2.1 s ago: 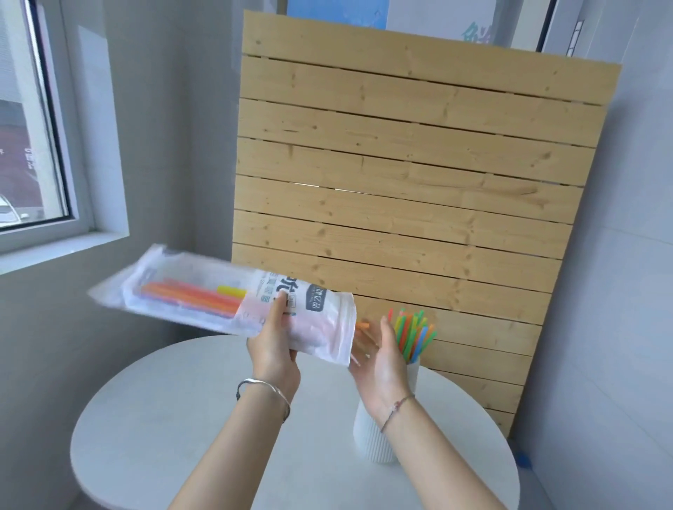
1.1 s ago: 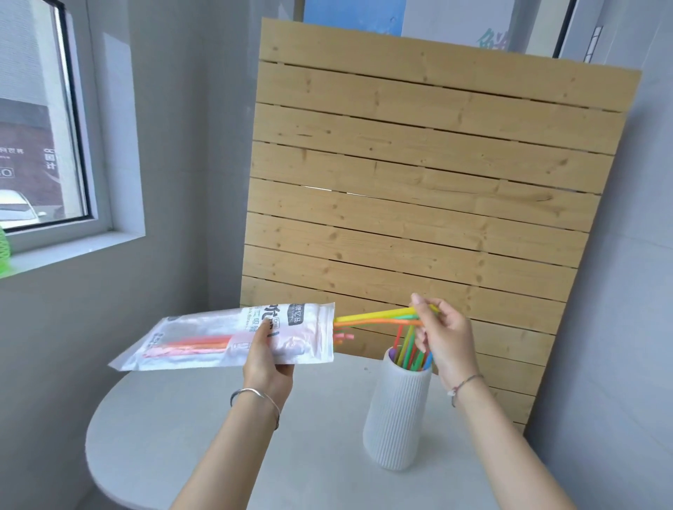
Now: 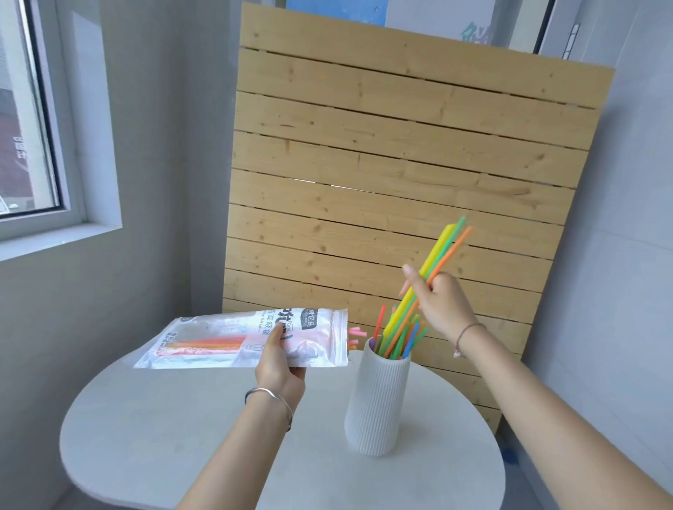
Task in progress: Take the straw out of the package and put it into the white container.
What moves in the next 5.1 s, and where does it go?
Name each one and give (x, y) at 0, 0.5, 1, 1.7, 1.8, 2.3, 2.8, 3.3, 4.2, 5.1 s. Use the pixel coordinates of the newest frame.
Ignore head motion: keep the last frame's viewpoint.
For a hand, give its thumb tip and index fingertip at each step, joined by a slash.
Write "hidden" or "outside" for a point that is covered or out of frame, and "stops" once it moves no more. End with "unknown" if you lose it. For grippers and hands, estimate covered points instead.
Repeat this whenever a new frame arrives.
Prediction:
white plastic straw package: (248, 340) (236, 335) (235, 332) (225, 262) (219, 273) (232, 340) (235, 336) (245, 340) (232, 342) (218, 328)
bunch of yellow, green and orange straws: (423, 286) (399, 321) (391, 338) hidden hidden hidden hidden hidden hidden hidden
bunch of pink, red and green straws: hidden hidden hidden hidden (342, 338) (358, 302) (400, 294) (452, 275) (403, 321) hidden
left hand: (290, 321)/(292, 328) (283, 318)/(284, 324) (282, 317)/(283, 324) (287, 269)/(278, 269) (278, 276)/(272, 279) (273, 314)/(276, 318) (278, 315)/(279, 318) (290, 320)/(291, 324) (273, 321)/(273, 328) (267, 307)/(266, 315)
right hand: (405, 264)/(402, 299) (390, 282)/(394, 304) (388, 301)/(380, 299) (351, 318)/(337, 323) (347, 316)/(342, 326) (425, 256)/(426, 270) (426, 254)/(411, 278) (433, 251)/(415, 281) (392, 275)/(391, 302) (376, 293)/(368, 280)

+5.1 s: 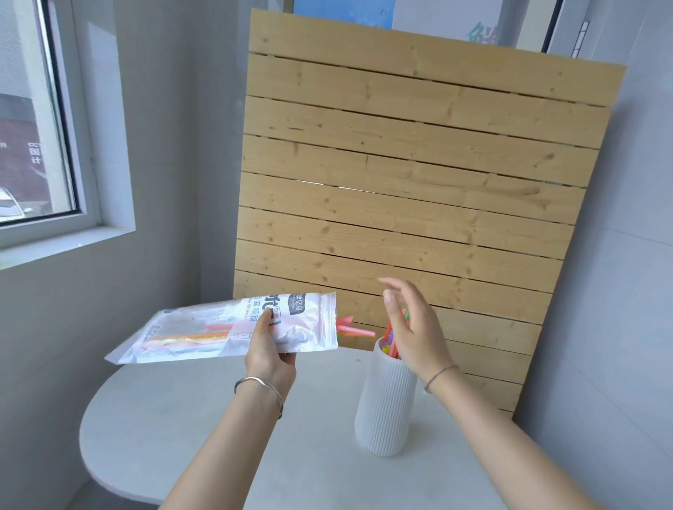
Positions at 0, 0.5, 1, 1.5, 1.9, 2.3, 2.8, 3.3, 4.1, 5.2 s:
white plastic straw package: (231, 328) (214, 315) (247, 329) (246, 336) (242, 338) (248, 338) (253, 339) (241, 330) (238, 303) (284, 337)
bunch of pink and orange straws: (345, 328) (347, 303) (405, 299) (479, 264) (437, 276) (412, 306) (413, 327) hidden hidden hidden
bunch of orange, yellow, pink and green straws: hidden hidden hidden hidden hidden hidden hidden hidden (355, 328) (420, 294)
left hand: (279, 307)/(278, 315) (263, 293)/(263, 301) (294, 310)/(293, 314) (294, 317)/(293, 320) (290, 318)/(288, 321) (293, 319)/(291, 323) (296, 321)/(294, 324) (287, 307)/(286, 313) (288, 293)/(286, 297) (316, 320)/(319, 323)
right hand: (386, 293)/(378, 281) (382, 288)/(380, 299) (411, 281)/(394, 299) (449, 254)/(426, 282) (414, 276)/(413, 309) (387, 309)/(398, 321) (406, 288)/(414, 251) (397, 296)/(391, 277) (367, 314)/(368, 323) (406, 275)/(392, 302)

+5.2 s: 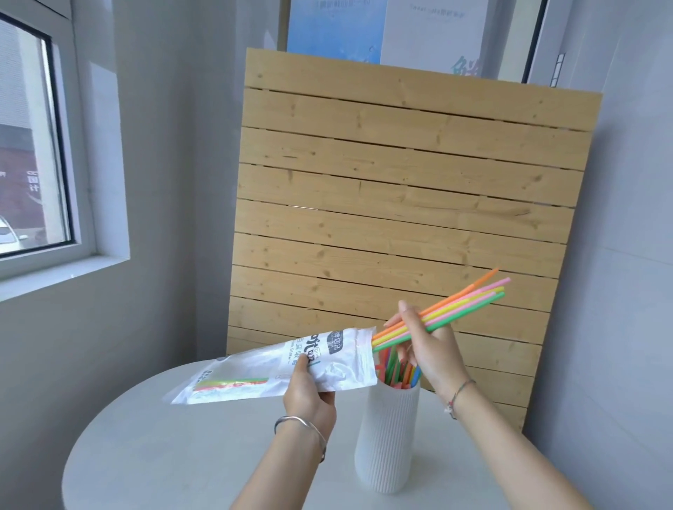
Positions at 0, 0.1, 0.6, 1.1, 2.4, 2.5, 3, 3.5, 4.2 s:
white plastic straw package: (279, 368) (263, 370) (255, 374) (258, 375) (259, 368) (257, 364) (283, 283) (235, 276) (250, 342)
bunch of orange, yellow, pink and green straws: (415, 322) (448, 307) (444, 300) (405, 325) hidden hidden hidden hidden hidden
bunch of blue, green, yellow and pink straws: hidden hidden hidden hidden hidden hidden (278, 270) (314, 352) (364, 337)
left hand: (311, 350)/(315, 351) (298, 350)/(300, 353) (290, 354)/(291, 356) (292, 355)/(294, 357) (292, 348)/(294, 348) (290, 343)/(292, 345) (312, 307)/(309, 303) (267, 283)/(259, 280) (284, 329)/(284, 329)
right hand: (401, 302)/(387, 330) (434, 286)/(413, 316) (428, 282)/(421, 317) (384, 323)/(390, 338) (376, 350)/(379, 311) (372, 334)/(375, 297) (327, 355)/(305, 354) (330, 357)/(319, 368) (369, 315)/(357, 329)

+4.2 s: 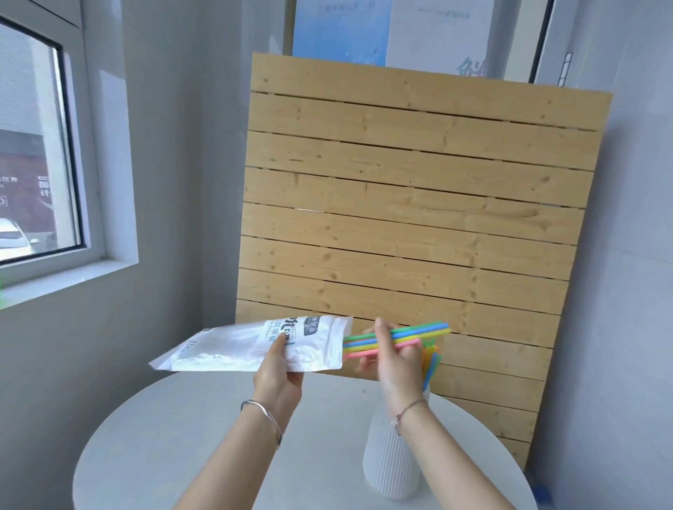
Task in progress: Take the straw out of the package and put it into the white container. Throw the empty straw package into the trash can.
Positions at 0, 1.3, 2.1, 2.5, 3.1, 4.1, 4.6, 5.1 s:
white plastic straw package: (258, 346) (270, 362) (281, 365) (285, 370) (286, 371) (262, 340) (283, 322) (272, 413)
bunch of blue, green, yellow and pink straws: (373, 341) (451, 302) (417, 331) (404, 349) (405, 363) hidden hidden hidden
left hand: (292, 332)/(292, 333) (304, 350)/(303, 349) (312, 352)/(310, 352) (315, 357)/(313, 358) (317, 359)/(315, 358) (299, 333)/(307, 330) (340, 328)/(351, 352) (321, 288)/(317, 310)
right hand: (377, 318)/(366, 333) (445, 268)/(439, 303) (393, 321)/(401, 345) (388, 337)/(376, 330) (391, 355)/(390, 315) (358, 343)/(355, 353) (369, 307)/(370, 312) (338, 317)/(341, 318)

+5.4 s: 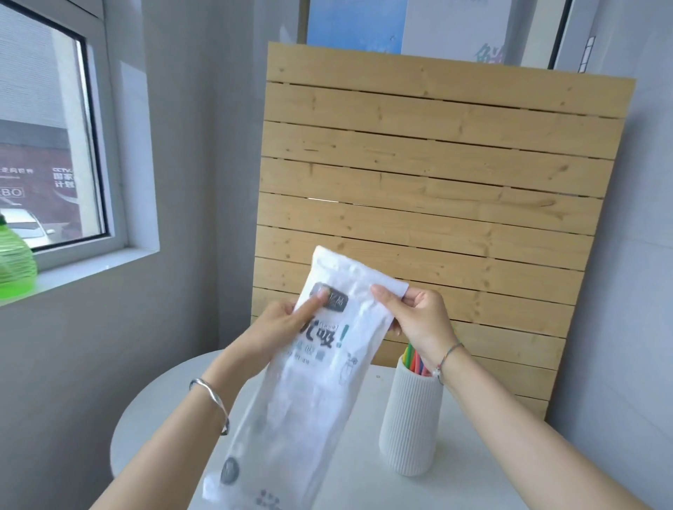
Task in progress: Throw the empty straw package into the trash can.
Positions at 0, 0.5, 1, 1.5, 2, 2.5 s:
white plastic straw package: (305, 384) (325, 328) (356, 261) (604, 373) outside outside
left hand: (328, 294)/(332, 327) (300, 309)/(307, 335) (314, 288)/(319, 303) (548, 398)/(519, 360) outside outside
right hand: (372, 286)/(370, 295) (342, 327)/(346, 345) (370, 307)/(399, 318) (619, 390)/(606, 374) outside outside

